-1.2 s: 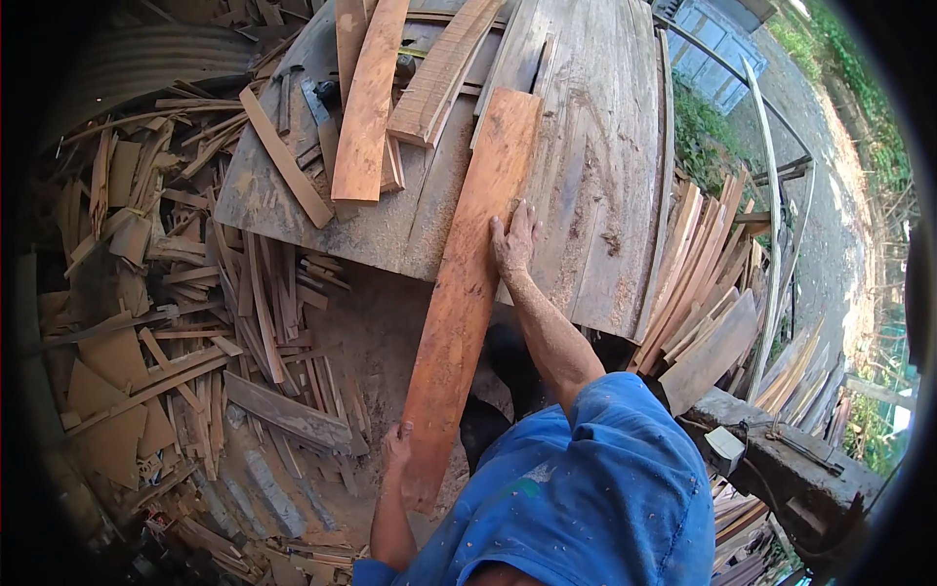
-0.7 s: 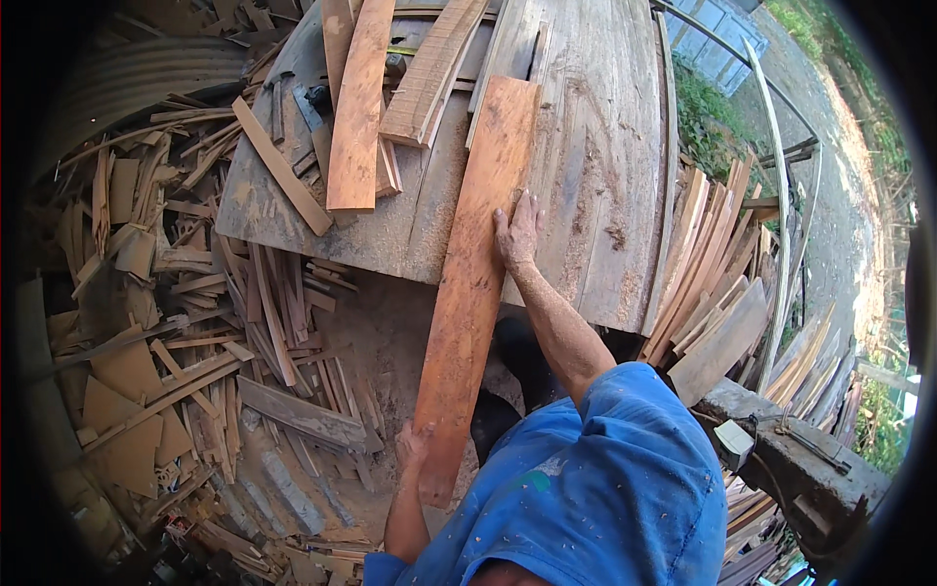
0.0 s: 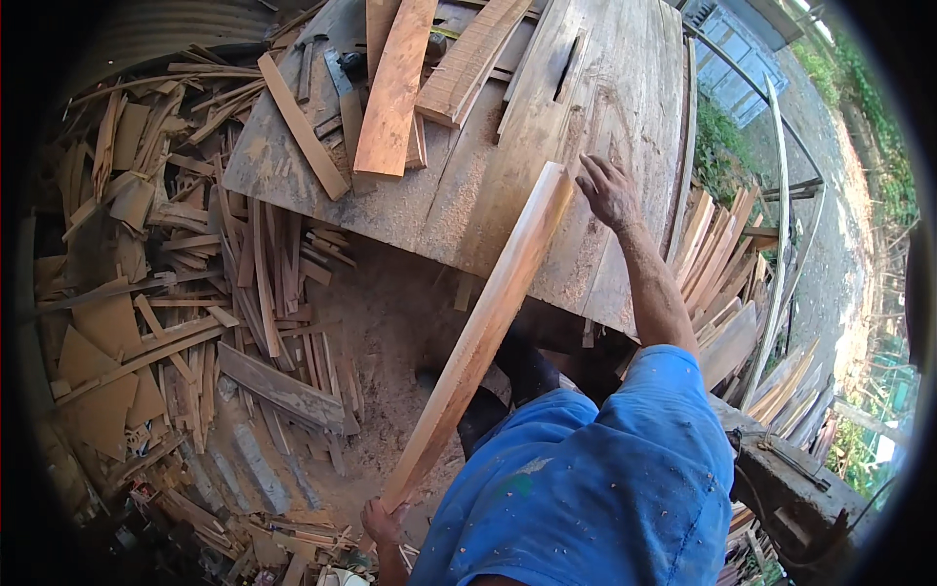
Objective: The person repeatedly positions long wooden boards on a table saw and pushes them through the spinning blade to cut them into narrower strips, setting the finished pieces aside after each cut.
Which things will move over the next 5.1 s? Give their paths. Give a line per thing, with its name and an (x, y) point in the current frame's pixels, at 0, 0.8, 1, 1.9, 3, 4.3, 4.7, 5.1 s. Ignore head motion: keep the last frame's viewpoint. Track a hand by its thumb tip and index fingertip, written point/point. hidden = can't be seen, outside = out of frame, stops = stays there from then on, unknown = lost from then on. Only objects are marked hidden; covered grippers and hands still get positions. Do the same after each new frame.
long wide reddish-brown wooden board: (482, 333) (476, 330) (479, 323) (473, 287) (475, 249) (495, 216) (497, 198) (500, 183)
left hand: (409, 506)/(381, 503) (405, 502)/(382, 496) (403, 500)/(387, 494) (405, 430)/(400, 429) (412, 390)/(403, 393) (427, 331)/(422, 340) (431, 309)/(426, 320) (436, 287)/(429, 300)
right hand: (578, 180)/(583, 153) (540, 180)/(533, 164) (540, 186)/(539, 153) (509, 212)/(545, 197) unknown

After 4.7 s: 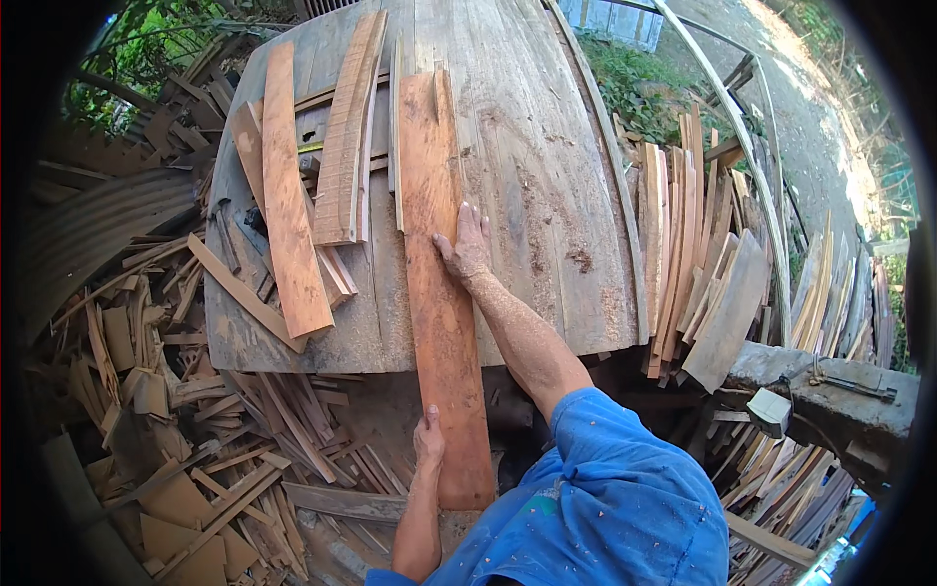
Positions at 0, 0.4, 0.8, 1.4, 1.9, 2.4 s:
long wide reddish-brown wooden board: (438, 281) (434, 264) (434, 252) (440, 234) (436, 233) (438, 215)
left hand: (430, 407)/(434, 413) (425, 386)/(429, 394) (419, 368)/(426, 377) (445, 371)/(414, 374) (460, 445)/(452, 404) (457, 410)/(450, 369)
right hand: (435, 236)/(467, 203) (437, 250)/(469, 216) (441, 299)/(473, 266) (446, 271)/(476, 241) (443, 252)/(474, 223) (447, 222)/(479, 193)

